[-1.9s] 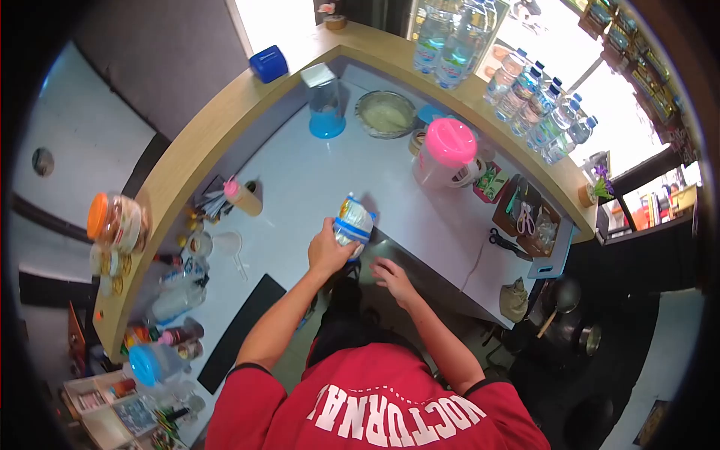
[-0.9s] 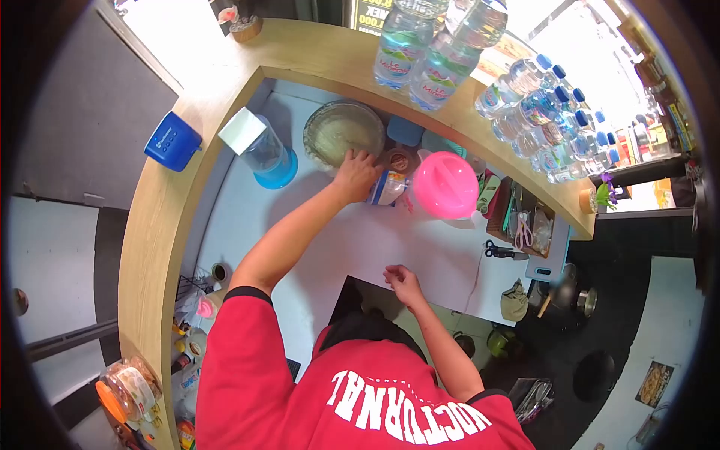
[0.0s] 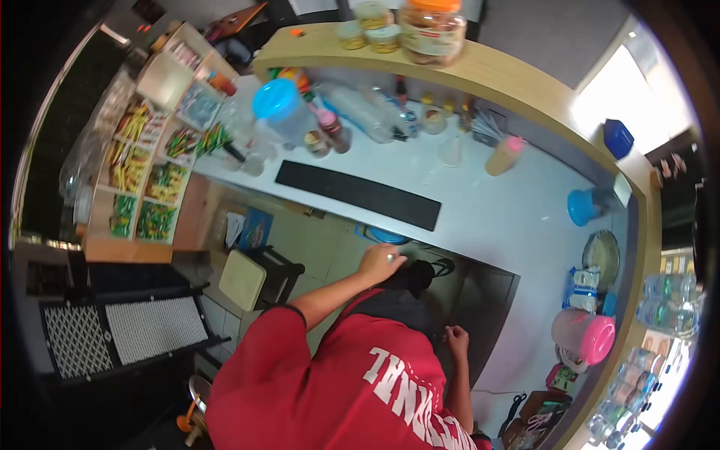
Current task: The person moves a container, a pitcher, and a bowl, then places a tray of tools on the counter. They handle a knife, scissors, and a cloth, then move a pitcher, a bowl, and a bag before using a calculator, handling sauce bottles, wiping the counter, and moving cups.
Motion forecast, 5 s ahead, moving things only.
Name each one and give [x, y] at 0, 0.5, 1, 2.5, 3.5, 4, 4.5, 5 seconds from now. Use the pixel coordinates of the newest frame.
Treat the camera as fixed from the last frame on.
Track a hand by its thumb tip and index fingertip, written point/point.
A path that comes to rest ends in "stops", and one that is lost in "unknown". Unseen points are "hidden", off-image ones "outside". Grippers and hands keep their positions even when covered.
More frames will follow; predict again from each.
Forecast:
clear pitcher with blue lid: [282, 110] [282, 110] [279, 106] [273, 109] [506, 317] [556, 320] [570, 302] [572, 298]
left hand: [404, 259]/[395, 259] [291, 243]/[290, 241] [270, 157]/[280, 159] [254, 139]/[272, 135] [479, 293]/[469, 332] [545, 297]/[524, 324] [561, 290]/[541, 309] [438, 265]/[437, 270]
right hand: [447, 325]/[447, 334] [382, 276]/[384, 276] [263, 120]/[272, 130] [249, 124]/[246, 146] [495, 354]/[471, 355] [555, 342]/[540, 345] [575, 330]/[571, 322] [571, 330]/[562, 327]

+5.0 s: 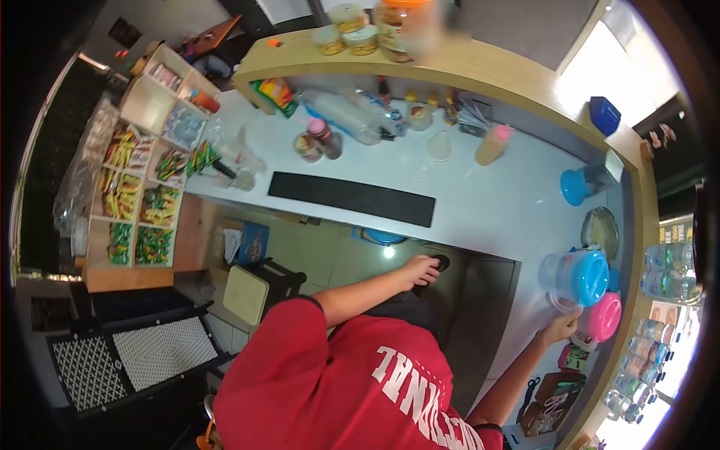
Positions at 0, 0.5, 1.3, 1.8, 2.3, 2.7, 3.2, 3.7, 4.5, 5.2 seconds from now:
glass holding knife and spoon: [241, 178] [241, 178] [231, 177] [267, 202] [439, 304] [524, 338] [555, 338] stops
small clear measuring cup: [258, 164] [258, 164] [259, 166] [346, 233] [452, 364] [498, 383] [559, 361] [561, 357] hidden hidden
left hand: [438, 260]/[438, 266] [269, 226]/[255, 226] [238, 178]/[223, 170] [275, 211]/[263, 187] [440, 324]/[449, 295] [520, 354]/[534, 332] [555, 351]/[567, 333] [557, 354]/[572, 335] [442, 301]/[442, 293] [218, 194]/[205, 190]
right hand: [577, 310]/[568, 308] [394, 275]/[398, 270] [243, 170]/[237, 151] [325, 232]/[346, 209] [446, 371]/[465, 376] [501, 388]/[513, 396] [565, 357]/[571, 366] [568, 354]/[575, 361] [464, 354]/[462, 355] [314, 242]/[321, 239]

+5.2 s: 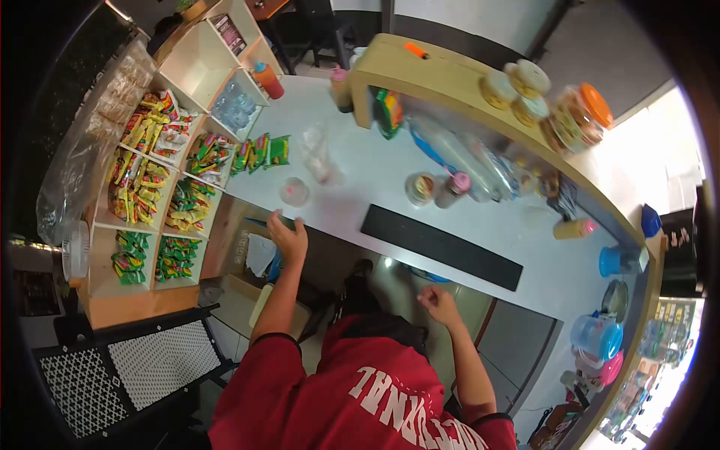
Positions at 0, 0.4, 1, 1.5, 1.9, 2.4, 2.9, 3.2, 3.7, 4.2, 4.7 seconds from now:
clear plastic bag: [318, 156] [324, 159] [329, 162] [348, 175] [397, 239] [484, 354] [532, 415] [562, 414] [562, 406] [562, 399] [562, 399]
small clear round container: [295, 191] [295, 191] [295, 191] [293, 190] [331, 222] [465, 320] [538, 371] [566, 365] stops
left hand: [297, 219]/[278, 210] [264, 155]/[243, 148] [262, 156]/[238, 149] [300, 200]/[288, 173] [336, 234]/[333, 203] [461, 338]/[483, 312] [532, 380]/[554, 369] [558, 376]/[576, 366] [561, 371]/[578, 362] [512, 345]/[518, 334] [437, 279]/[429, 257]
right hand: [420, 299]/[425, 294] [316, 185]/[334, 153] [314, 169]/[320, 161] [329, 186]/[339, 180] [385, 254]/[393, 246] [475, 363]/[478, 361] [533, 412]/[527, 412] [563, 407]/[558, 409] [563, 393]/[557, 399] [536, 403]/[537, 408] [487, 363]/[492, 360]

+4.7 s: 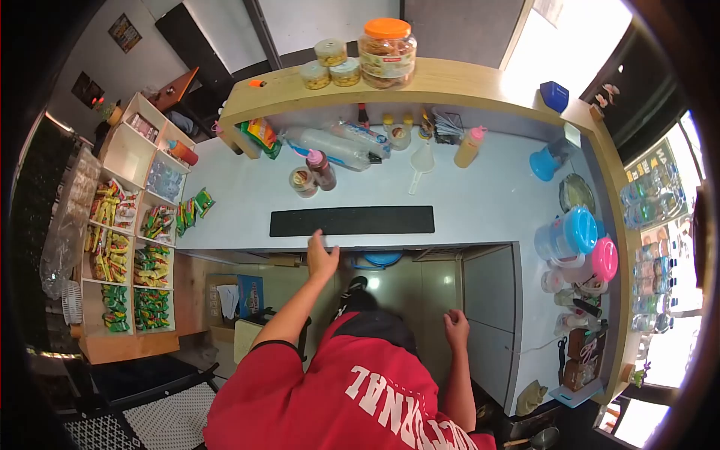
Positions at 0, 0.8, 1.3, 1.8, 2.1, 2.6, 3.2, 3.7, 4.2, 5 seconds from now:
small jar with brown contents: [303, 181] [305, 178] [328, 204] [458, 284] [518, 306] [549, 312] stops
dark sauce bottle with pink cap: [322, 170] [322, 167] [383, 193] [520, 327] [548, 342] [565, 338] stops
long sleeve of plastic cups: [328, 148] [328, 148] [328, 148] [328, 148] [328, 148] [328, 148] [328, 148] [328, 148] [324, 148] [287, 207]
short printed sleeve of plastic cups: [362, 137] [362, 137] [362, 137] [362, 137] [362, 137] [362, 137] [362, 137] [362, 137] [362, 137] [328, 152]
left hand: [336, 247]/[320, 230] [304, 191]/[299, 164] [332, 213]/[331, 182] [456, 299]/[475, 271] [512, 317]/[537, 299] [543, 321]/[564, 310] [498, 303]/[508, 290] [364, 226]/[353, 225] [347, 140]/[325, 157] [267, 214]/[282, 205]
right hand: [445, 315]/[451, 311] [306, 174]/[328, 147] [367, 193]/[388, 178] [513, 325]/[532, 326] [546, 337]/[559, 342] [565, 330]/[575, 339] [545, 339]/[554, 347] [451, 307]/[456, 301] [385, 224]/[389, 214] [341, 181]/[354, 163]

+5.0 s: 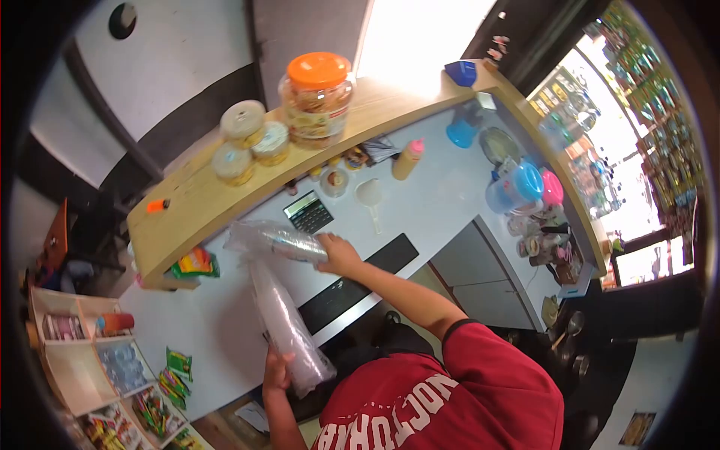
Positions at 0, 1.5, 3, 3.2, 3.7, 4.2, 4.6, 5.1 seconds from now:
long sleeve of plastic cups: [288, 326] [462, 163] [457, 157] stops
short printed sleeve of plastic cups: [282, 242] [484, 167] stops
white plastic strainer: [369, 195] [369, 195] [369, 190] [369, 189] [465, 212] [512, 238] stops
tan sauce bottle with pink cap: [407, 160] [407, 160] [435, 179] [473, 227] [543, 292] [559, 279] stops
left hand: [290, 355]/[286, 331] [479, 185]/[458, 171] [381, 185]/[370, 174] [382, 185]/[376, 177] [474, 207]/[471, 199] [525, 239]/[522, 231] [529, 241]/[525, 228] [411, 242]/[398, 231]
right hand: [320, 266]/[321, 240] [479, 189]/[481, 181] [427, 184]/[438, 172] [469, 230]/[482, 222] [541, 286]/[550, 291] [558, 274]/[565, 278] [557, 272]/[565, 275] [521, 293]/[522, 290]

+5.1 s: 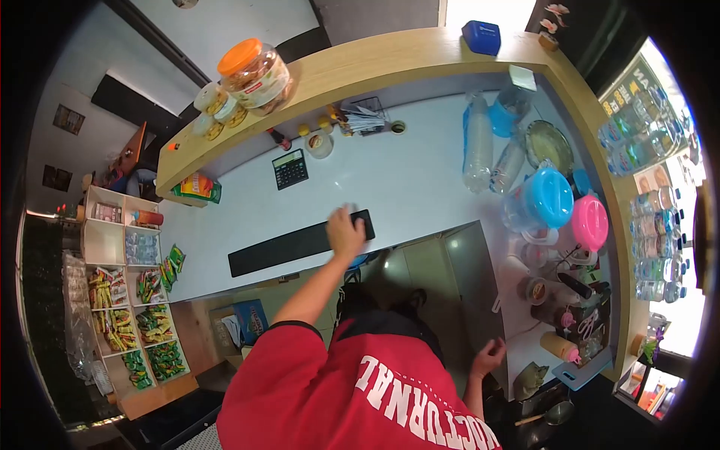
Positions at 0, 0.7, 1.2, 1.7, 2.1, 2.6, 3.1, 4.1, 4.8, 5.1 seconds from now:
black calculator: [290, 169] [290, 169] [289, 169] [285, 169] [290, 170] [306, 186] [488, 334] [514, 345] stops
green and orange pouch: [198, 188] [198, 188] [198, 188] [198, 188] [198, 188] [198, 188] [198, 188] [198, 188] [198, 204] [200, 231]
left hand: [359, 220]/[345, 204] [298, 207]/[274, 187] [298, 208]/[280, 183] [296, 215]/[272, 189] [288, 202]/[269, 184] [287, 202]/[289, 197] [371, 304]/[375, 297] [232, 239]/[229, 240] [192, 208]/[200, 220] [189, 235]/[194, 251]
right hand: [492, 341]/[498, 338] [372, 276]/[375, 267] [320, 250]/[320, 239] [289, 189]/[297, 168] [290, 180]/[299, 162] [310, 189]/[314, 189] [485, 350]/[484, 349] [454, 322]/[461, 320] [265, 148]/[275, 136] [269, 141]/[276, 136]

